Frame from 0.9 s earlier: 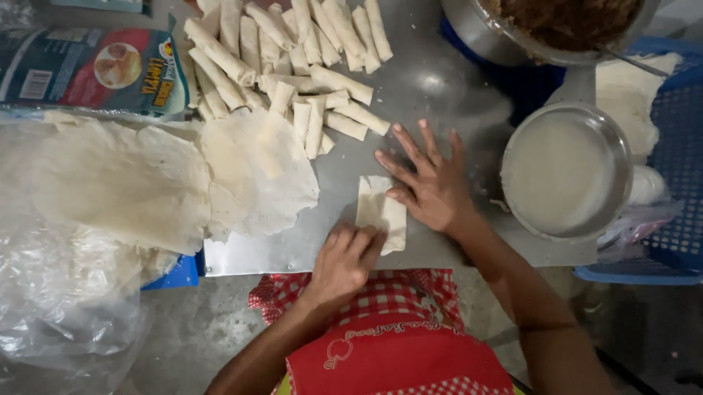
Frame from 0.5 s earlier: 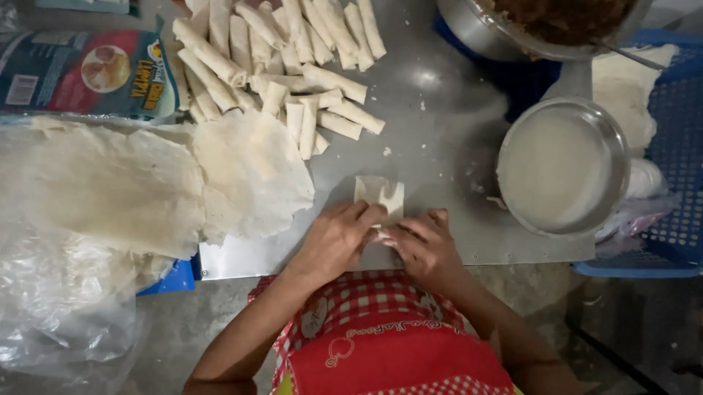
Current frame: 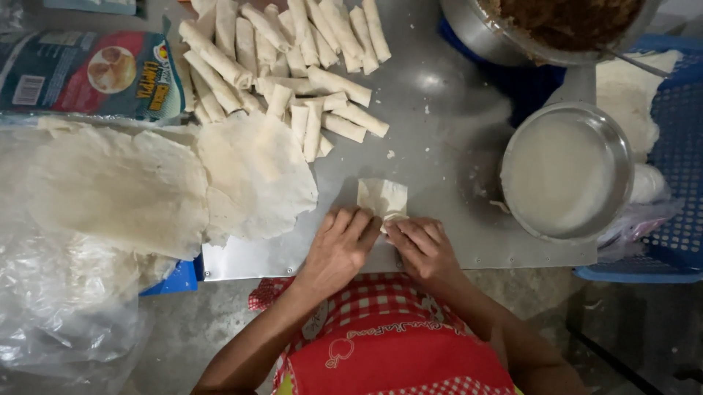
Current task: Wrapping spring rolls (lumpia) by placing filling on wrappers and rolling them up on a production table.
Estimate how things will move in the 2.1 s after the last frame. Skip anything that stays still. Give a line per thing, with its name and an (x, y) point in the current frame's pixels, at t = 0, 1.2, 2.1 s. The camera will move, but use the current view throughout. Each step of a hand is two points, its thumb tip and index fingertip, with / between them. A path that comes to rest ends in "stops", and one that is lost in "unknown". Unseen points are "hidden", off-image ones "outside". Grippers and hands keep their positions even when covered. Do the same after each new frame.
spring roll (filled lumpia wrapper): (382, 206) (379, 197) (397, 69)
left hand: (376, 227)/(377, 225) (366, 199)/(370, 195) (284, 206)/(285, 200)
right hand: (387, 237)/(385, 229) (386, 242)/(384, 204) (400, 125)/(388, 74)

